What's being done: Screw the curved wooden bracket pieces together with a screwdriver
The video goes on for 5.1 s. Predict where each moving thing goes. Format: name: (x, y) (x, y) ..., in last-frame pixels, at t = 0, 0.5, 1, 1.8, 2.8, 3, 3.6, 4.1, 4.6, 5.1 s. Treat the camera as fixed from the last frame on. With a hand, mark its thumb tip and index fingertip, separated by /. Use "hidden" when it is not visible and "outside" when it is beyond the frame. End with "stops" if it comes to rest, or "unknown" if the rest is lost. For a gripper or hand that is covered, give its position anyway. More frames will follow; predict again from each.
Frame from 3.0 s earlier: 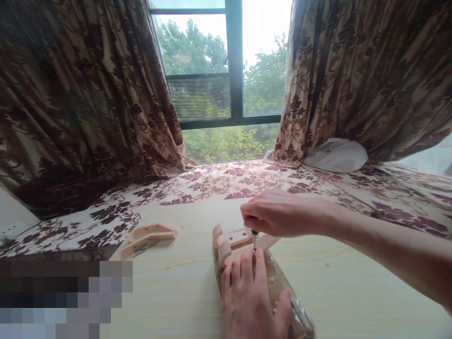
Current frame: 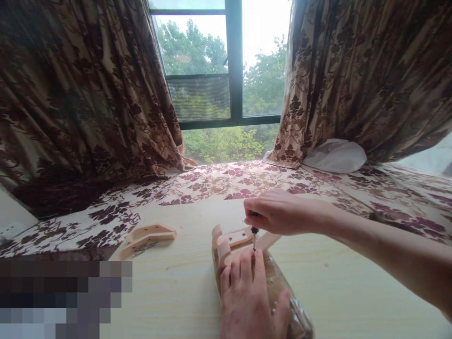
left hand: (283, 288)/(261, 252) (282, 288)/(260, 252) (154, 327)/(142, 298) (272, 302)/(276, 304) (288, 295)/(260, 259) (287, 294)/(261, 258) (284, 295)/(260, 259) (274, 293)/(261, 258) stops
right hand: (249, 219)/(256, 222) (253, 218)/(260, 225) (250, 221)/(261, 227) (248, 221)/(260, 226) (251, 223)/(259, 231) (245, 217)/(254, 220) (246, 215)/(255, 218) (246, 215)/(256, 219) (251, 217)/(260, 225) (253, 220)/(254, 228)

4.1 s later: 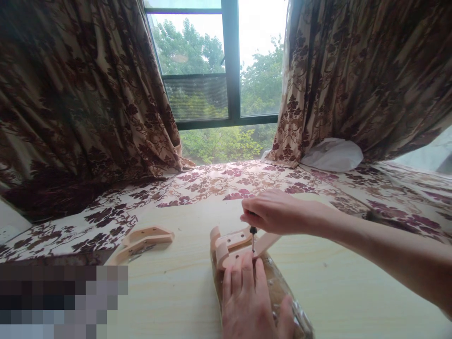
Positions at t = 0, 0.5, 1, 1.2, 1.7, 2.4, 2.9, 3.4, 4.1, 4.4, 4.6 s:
left hand: (274, 295)/(261, 260) (273, 293)/(261, 260) (273, 294)/(261, 260) (278, 292)/(261, 260) (279, 291)/(260, 264) (293, 300)/(265, 268) (279, 295)/(264, 266) stops
right hand: (244, 217)/(255, 220) (250, 218)/(259, 226) (252, 221)/(253, 229) (244, 219)/(251, 224) (246, 220)/(256, 224) (255, 226)/(254, 226) (255, 226)/(254, 225) (245, 221)/(255, 225) (252, 226)/(251, 229) (251, 222)/(254, 224) (254, 221)/(252, 225)

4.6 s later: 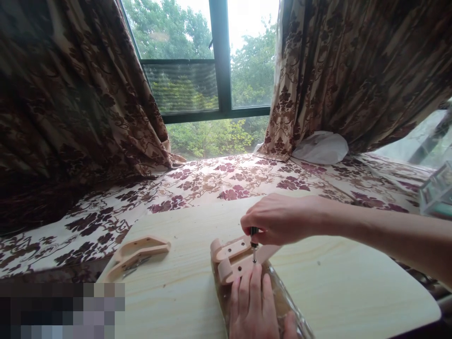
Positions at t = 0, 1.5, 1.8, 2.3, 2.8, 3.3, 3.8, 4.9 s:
right hand: (257, 236)/(255, 239) (251, 238)/(253, 238) (254, 240)/(253, 244) (256, 239)/(253, 246) (257, 240)/(253, 243) (256, 238)/(255, 237) (253, 233)/(258, 236) (248, 240)/(254, 240)

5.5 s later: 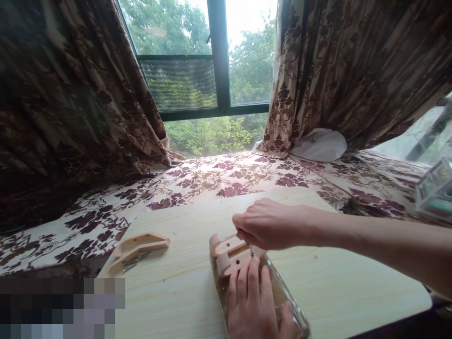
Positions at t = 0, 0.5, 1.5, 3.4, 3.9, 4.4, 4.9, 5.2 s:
left hand: (288, 299)/(267, 267) (284, 296)/(268, 267) (283, 295)/(267, 267) (258, 305)/(259, 284) (277, 297)/(255, 265) (274, 293)/(257, 264) stops
right hand: (241, 231)/(247, 232) (253, 237)/(258, 242) (257, 234)/(261, 241) (249, 232)/(252, 234) (254, 233)/(257, 237) (255, 236)/(255, 241) (252, 235)/(257, 240) (249, 232)/(255, 232)

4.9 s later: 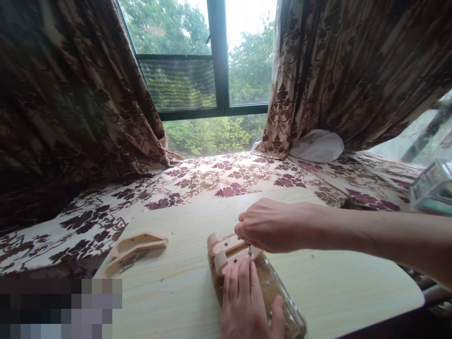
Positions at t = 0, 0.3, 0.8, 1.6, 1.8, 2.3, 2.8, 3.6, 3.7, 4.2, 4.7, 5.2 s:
right hand: (251, 234)/(255, 239) (247, 231)/(253, 232) (249, 230)/(256, 234) (254, 235)/(259, 239) (253, 236)/(258, 242) (257, 235)/(259, 239) (252, 236)/(255, 237) (245, 239)/(254, 241) (244, 231)/(253, 233) (242, 241)/(249, 242) (246, 239)/(254, 240) (249, 236)/(254, 232)

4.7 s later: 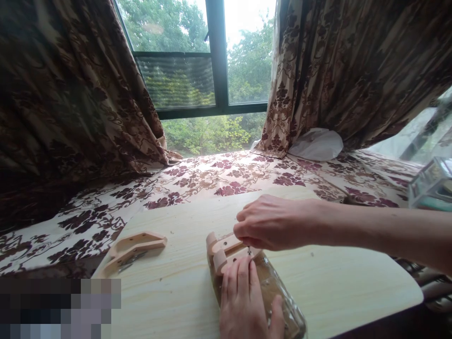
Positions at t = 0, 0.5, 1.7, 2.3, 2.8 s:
small black-handled screwdriver: (249, 246) (250, 239) (250, 238) (249, 233) (241, 222)
left hand: (270, 292)/(254, 263) (271, 292)/(254, 263) (268, 295)/(253, 262) (274, 297)/(249, 255) (238, 264)/(233, 249)
right hand: (244, 238)/(252, 240) (248, 235)/(253, 232) (246, 231)/(252, 227) (241, 223)/(249, 225) (233, 209)/(239, 214)

